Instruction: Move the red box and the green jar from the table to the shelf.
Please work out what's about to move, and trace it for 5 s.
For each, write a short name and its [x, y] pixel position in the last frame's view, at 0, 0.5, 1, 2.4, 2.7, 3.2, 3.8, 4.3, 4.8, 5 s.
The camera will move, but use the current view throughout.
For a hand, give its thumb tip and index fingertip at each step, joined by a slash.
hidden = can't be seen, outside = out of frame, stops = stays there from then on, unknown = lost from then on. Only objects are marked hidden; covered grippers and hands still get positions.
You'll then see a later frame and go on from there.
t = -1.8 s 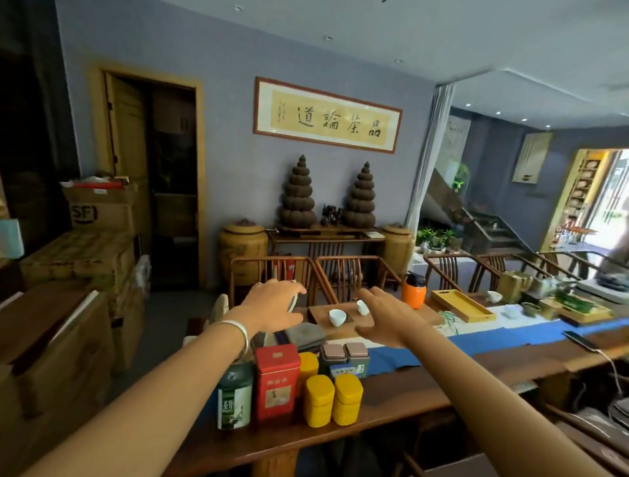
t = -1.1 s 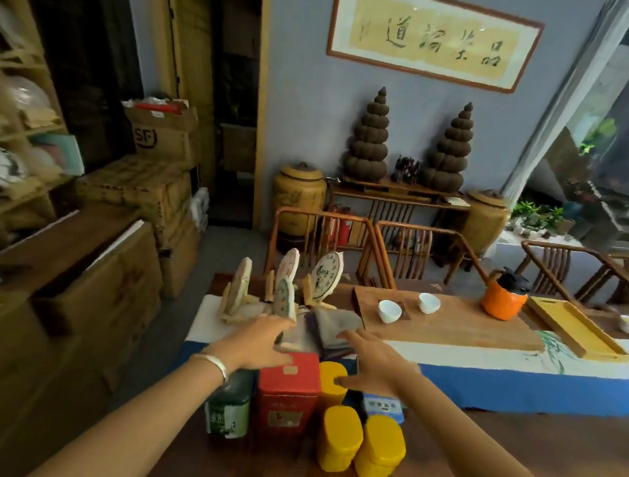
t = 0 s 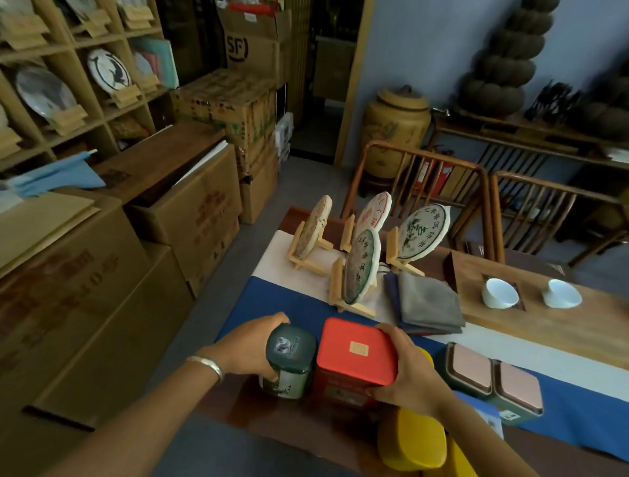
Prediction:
red rectangular tea tin: [354, 365] [296, 304] outside hidden hidden hidden hidden hidden hidden hidden
green and white tea jar: [288, 361] [208, 318] outside hidden hidden hidden hidden hidden hidden hidden
left hand: [278, 382]/[286, 337] [201, 337]/[197, 282] unknown
right hand: [362, 393]/[371, 326] [300, 325]/[312, 249] outside unknown

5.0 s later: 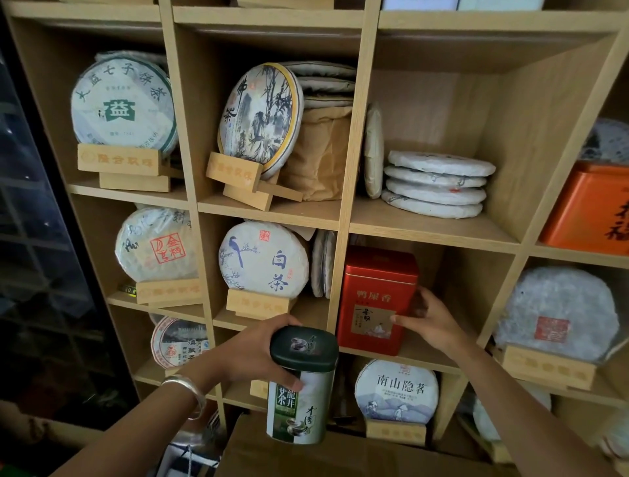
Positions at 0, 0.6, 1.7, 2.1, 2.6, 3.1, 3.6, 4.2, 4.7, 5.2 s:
green and white tea jar: [301, 385] [353, 378] [448, 340] [440, 326] [438, 330] [437, 327] [436, 325] [431, 319] stops
left hand: [301, 387]/[307, 334] [355, 385]/[361, 331] [436, 365]/[427, 327] [433, 344]/[429, 316] [427, 347]/[417, 319] [430, 351]/[414, 329] [425, 356]/[418, 348] [417, 361]/[415, 356] [412, 396]/[427, 356] [437, 384]/[437, 343]
right hand: [389, 319]/[401, 287] [428, 338]/[430, 308] [460, 365]/[476, 321] [451, 341]/[466, 304] [447, 347]/[465, 315] [448, 340]/[470, 318] [448, 350]/[466, 332] [448, 354]/[462, 332] [453, 449]/[441, 386] [434, 403]/[444, 354]

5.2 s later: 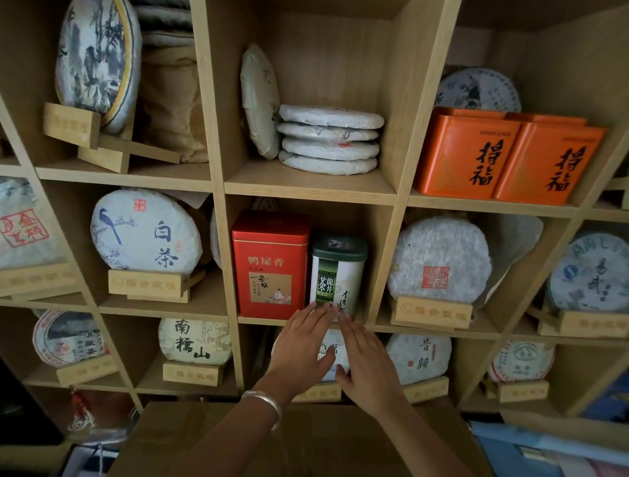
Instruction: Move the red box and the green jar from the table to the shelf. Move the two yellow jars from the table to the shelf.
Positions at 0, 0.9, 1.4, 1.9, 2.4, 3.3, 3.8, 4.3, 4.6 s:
left hand: [334, 343]/[335, 303] [325, 343]/[312, 303] [325, 344]/[307, 301] [326, 347]/[308, 301] [319, 352]/[307, 305] [346, 336]/[352, 296] outside unknown
right hand: [334, 361]/[342, 313] [338, 352]/[359, 305] [333, 346]/[359, 299] [333, 345]/[359, 296] [326, 351]/[359, 298] [388, 358]/[414, 305] unknown

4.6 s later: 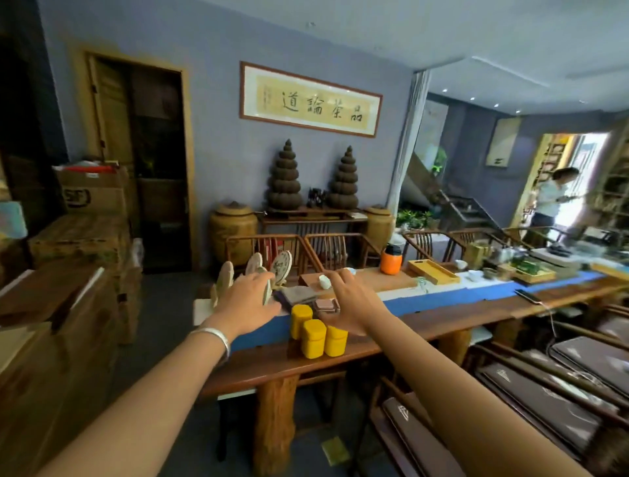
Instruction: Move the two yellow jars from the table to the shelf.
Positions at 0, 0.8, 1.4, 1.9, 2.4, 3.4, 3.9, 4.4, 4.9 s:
yellow tea jar: [313, 338] [313, 338] [316, 335] [312, 342] [305, 325] outside hidden hidden hidden
yellow tea jar: [336, 339] [336, 339] [335, 341] [333, 346] [327, 322] outside hidden hidden hidden
left hand: [279, 301]/[273, 275] [323, 290]/[317, 273] [328, 327]/[313, 310] [322, 338]/[312, 318] [315, 315]/[303, 298] outside unknown
right hand: [316, 313]/[323, 270] [345, 291]/[345, 268] [342, 327]/[333, 307] [339, 337]/[332, 318] [333, 312]/[325, 295] outside unknown

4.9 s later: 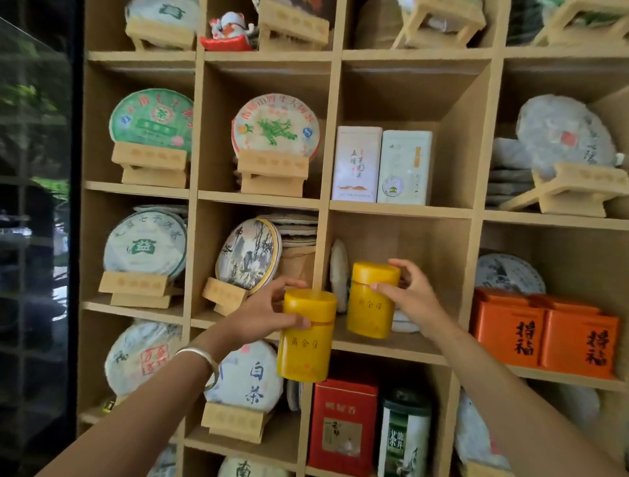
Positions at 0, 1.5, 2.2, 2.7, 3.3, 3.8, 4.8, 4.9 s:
yellow tea jar: [306, 334] [349, 342] [396, 314] [388, 315] [384, 311] stops
yellow tea jar: [372, 300] [344, 302] stops
left hand: [311, 324]/[309, 286] [352, 336]/[349, 298] [378, 335]/[367, 310] [381, 336]/[367, 314] [371, 331]/[362, 320] [373, 331]/[363, 320] [372, 364]/[372, 333] [369, 361]/[370, 332]
right hand: [370, 284]/[386, 259] [381, 335]/[385, 304] [397, 319]/[408, 290] [390, 319]/[400, 292] [386, 322]/[399, 298] [387, 322]/[397, 298] [398, 380]/[398, 342] [398, 379]/[399, 342]

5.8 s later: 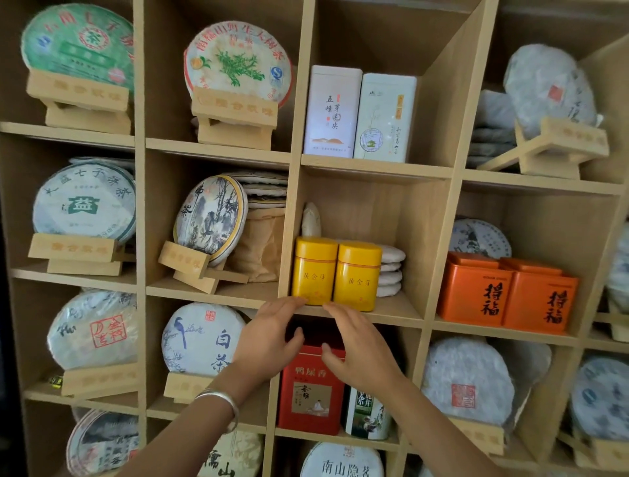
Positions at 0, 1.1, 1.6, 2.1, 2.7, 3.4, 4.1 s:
left hand: [302, 327]/[307, 297] [304, 277]/[312, 247] [333, 260]/[335, 243] [331, 261]/[339, 238] [347, 269]/[346, 240] [348, 271]/[345, 241] [365, 269]/[370, 241]
right hand: [319, 343]/[322, 302] [332, 310]/[340, 275] [316, 331]/[318, 297] [339, 316]/[348, 291] [356, 308]/[367, 296] [359, 303]/[371, 302] [377, 306]/[398, 295]

